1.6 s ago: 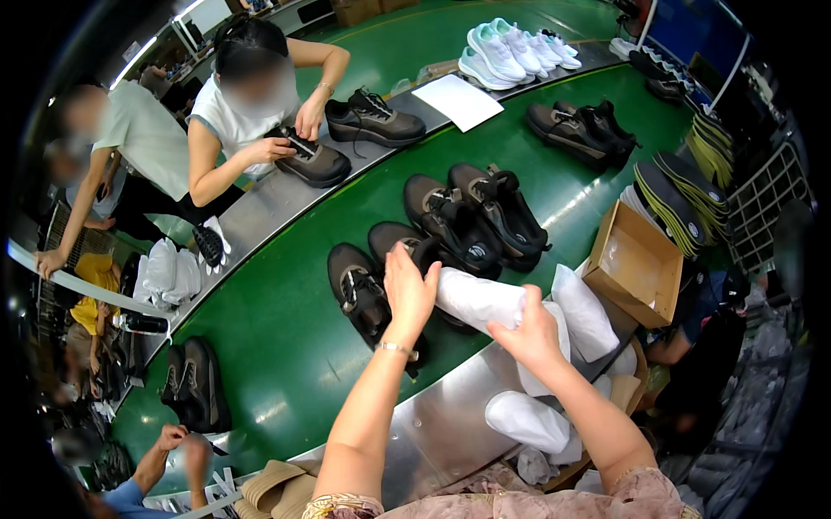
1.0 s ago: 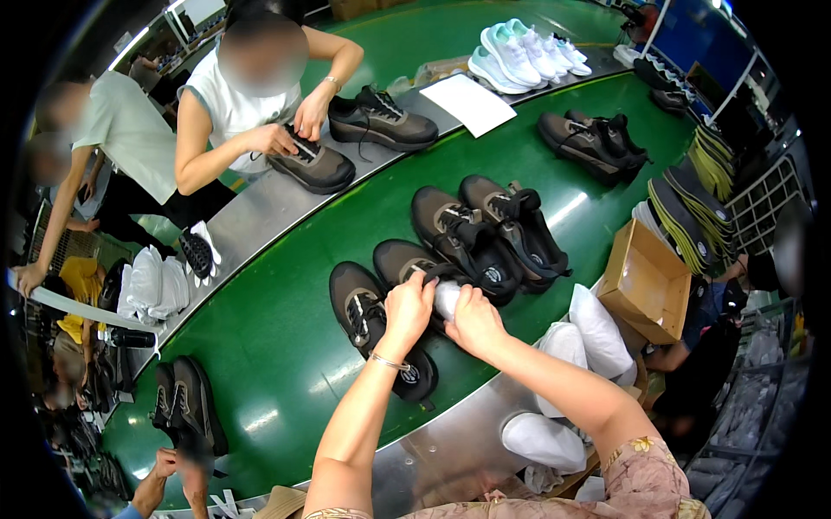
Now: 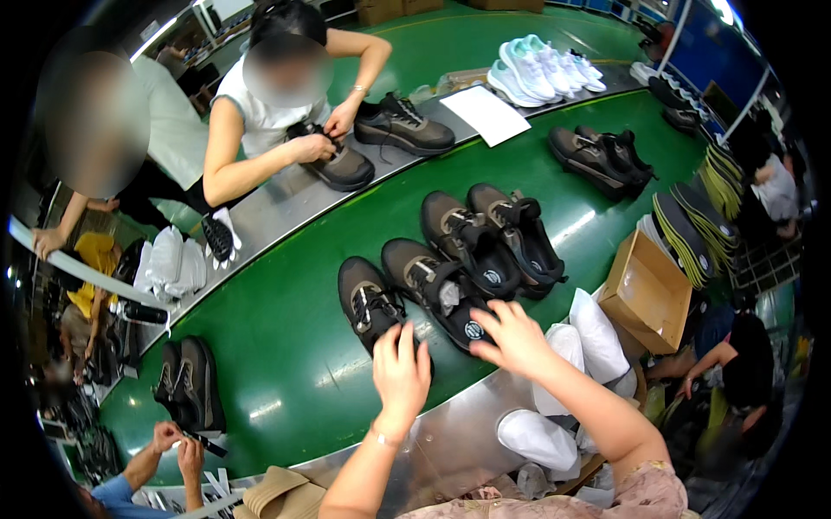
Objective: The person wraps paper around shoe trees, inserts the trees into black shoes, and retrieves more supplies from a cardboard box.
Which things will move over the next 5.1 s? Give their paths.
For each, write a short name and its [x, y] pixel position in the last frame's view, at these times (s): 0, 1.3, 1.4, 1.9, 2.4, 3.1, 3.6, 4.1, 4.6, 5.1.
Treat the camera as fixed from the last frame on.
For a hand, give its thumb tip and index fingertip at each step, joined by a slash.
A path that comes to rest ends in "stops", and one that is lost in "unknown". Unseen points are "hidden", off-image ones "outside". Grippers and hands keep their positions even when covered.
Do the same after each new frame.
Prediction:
black and brown shoe: [373, 309] [287, 301] [306, 277] [291, 295] stops
black and brown shoe: [438, 292] [321, 269] [343, 248] [331, 252] stops
black and brown shoe: [469, 244] [466, 250] [467, 247] [453, 250] [405, 326] [383, 332] stops
black and brown shoe: [517, 237] [517, 233] [519, 233] [507, 246] [457, 304] [424, 302] stops
paper-wrapped shoe tree: [449, 296] [313, 263] [335, 243] [322, 246] stops
paper-wrapped shoe tree: [538, 439] [538, 439] [538, 439] [538, 439] [538, 439] [538, 439] [530, 438] [596, 428] [622, 341] [630, 336]
paper-wrapped shoe tree: [560, 363] [560, 363] [560, 363] [560, 363] [560, 363] [573, 356] [583, 357] stops
left hand: [432, 345]/[414, 322] [346, 313]/[324, 312] [361, 296]/[338, 293] [471, 312]/[462, 283] [427, 398]/[428, 380] [581, 387]/[547, 356] [503, 419]/[480, 403] [569, 393]/[566, 380] [581, 367]/[550, 342] [581, 376]/[550, 358]
right hand: [478, 345]/[478, 314] [508, 272]/[501, 233] [507, 273]/[501, 233] [523, 306]/[526, 281] [476, 380]/[472, 362] [600, 364]/[624, 344] [537, 477]/[568, 433] [586, 464]/[620, 428] [622, 366]/[644, 346] [628, 365]/[652, 346]

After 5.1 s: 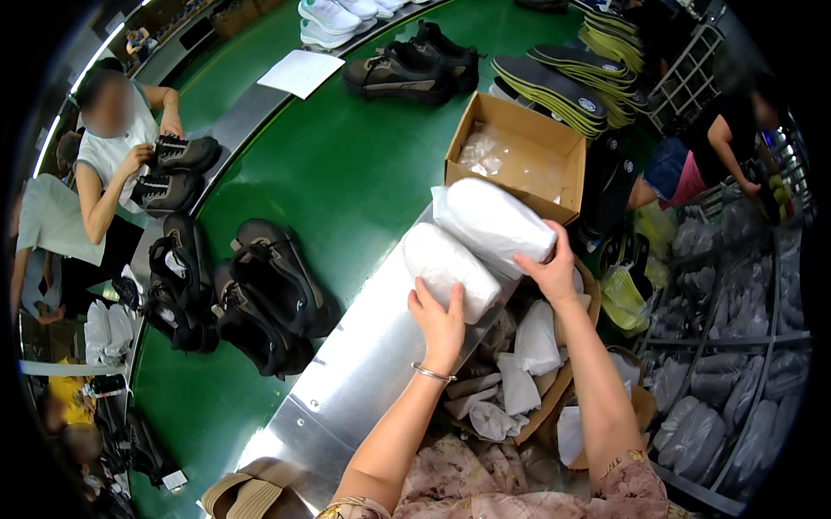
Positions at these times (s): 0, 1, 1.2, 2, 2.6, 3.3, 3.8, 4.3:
paper-wrapped shoe tree: [500, 222] [412, 380] [411, 379] [437, 385] [432, 405] [430, 420] [462, 409] [458, 428]
left hand: [457, 290]/[415, 281] [397, 385]/[369, 355] [395, 380]/[358, 361] [366, 359]/[377, 365] [366, 377]/[365, 359] [351, 347]/[371, 350] [431, 408]/[408, 358] [468, 449]/[456, 421]
right hand: [518, 257]/[544, 224] [482, 393]/[482, 351] [450, 388]/[453, 347] [485, 374]/[487, 359] [489, 389]/[480, 369] [487, 401]/[476, 380] [476, 389]/[460, 367] [441, 408]/[423, 360]

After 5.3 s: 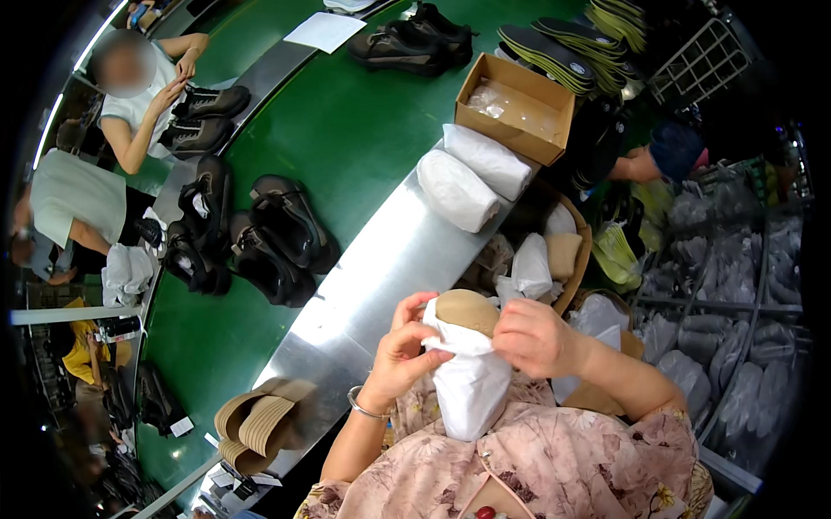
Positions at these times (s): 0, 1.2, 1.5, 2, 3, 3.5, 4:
paper-wrapped shoe tree: [467, 359] [463, 360] [460, 360] [456, 364] [423, 269] [502, 154] [478, 148]
left hand: [451, 360]/[446, 340] [443, 366]/[439, 345] [445, 377]/[448, 351] [432, 379]/[433, 375] [379, 232]/[388, 239] [452, 138]/[419, 135] [364, 177]/[329, 162]
right hand: [504, 350]/[500, 342] [501, 367]/[497, 358] [495, 385]/[491, 381] [487, 386]/[471, 380] [495, 283]/[509, 244] [525, 190]/[550, 159] [529, 170]/[547, 143]

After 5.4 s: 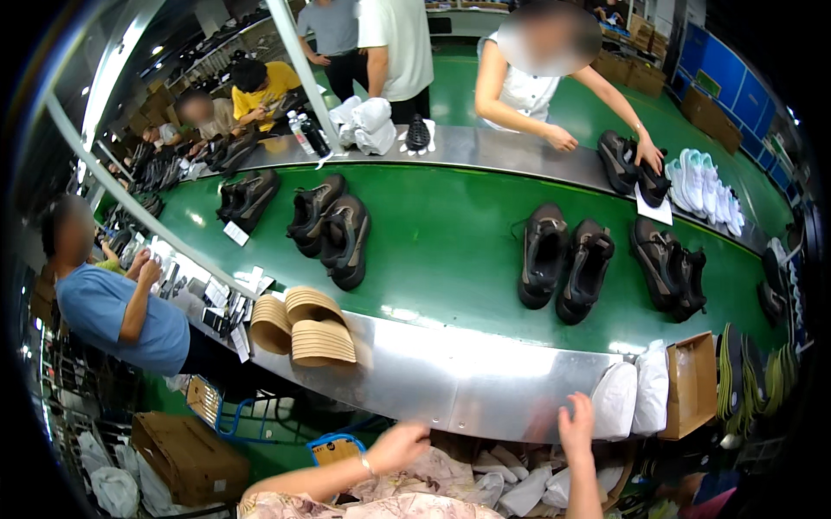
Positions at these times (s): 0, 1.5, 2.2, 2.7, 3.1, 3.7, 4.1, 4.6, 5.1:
black and brown shoe: [584, 270] [584, 270] [584, 270] [574, 261] [575, 262] [567, 274] [569, 272] [563, 260] [563, 260]
paper-wrapped shoe tree: hidden [469, 160] [544, 286] [588, 282] [580, 269] hidden hidden hidden hidden
left hand: [425, 447]/[423, 434] [449, 194]/[433, 161] [549, 255]/[547, 261] [583, 256]/[578, 222] [585, 253]/[583, 249] [587, 265]/[580, 260] [584, 266]/[581, 260] [453, 144]/[449, 134] [350, 114]/[333, 103]
right hand: [564, 411]/[571, 400] [492, 194]/[479, 187] [580, 324]/[571, 323] [575, 309]/[602, 315] [566, 290]/[591, 284] [573, 281]/[584, 281] [571, 285]/[583, 282] [600, 274]/[602, 271] [466, 266]/[465, 264]

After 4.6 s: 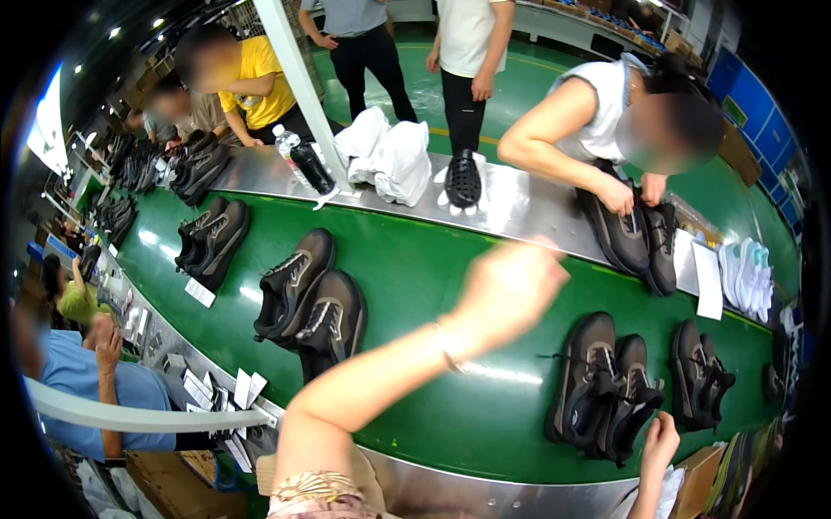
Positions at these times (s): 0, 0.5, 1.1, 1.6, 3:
paper-wrapped shoe tree: [362, 134] [362, 134] [355, 139] [547, 220] [572, 498]
left hand: [561, 278]/[556, 254] [361, 134]/[336, 114] [365, 152]/[336, 139] [521, 288]/[486, 226] [549, 461]/[541, 450]
right hand: [657, 421]/[659, 415] [523, 411]/[521, 407] [511, 425]/[510, 423] [576, 329]/[567, 300] [538, 518]/[567, 498]

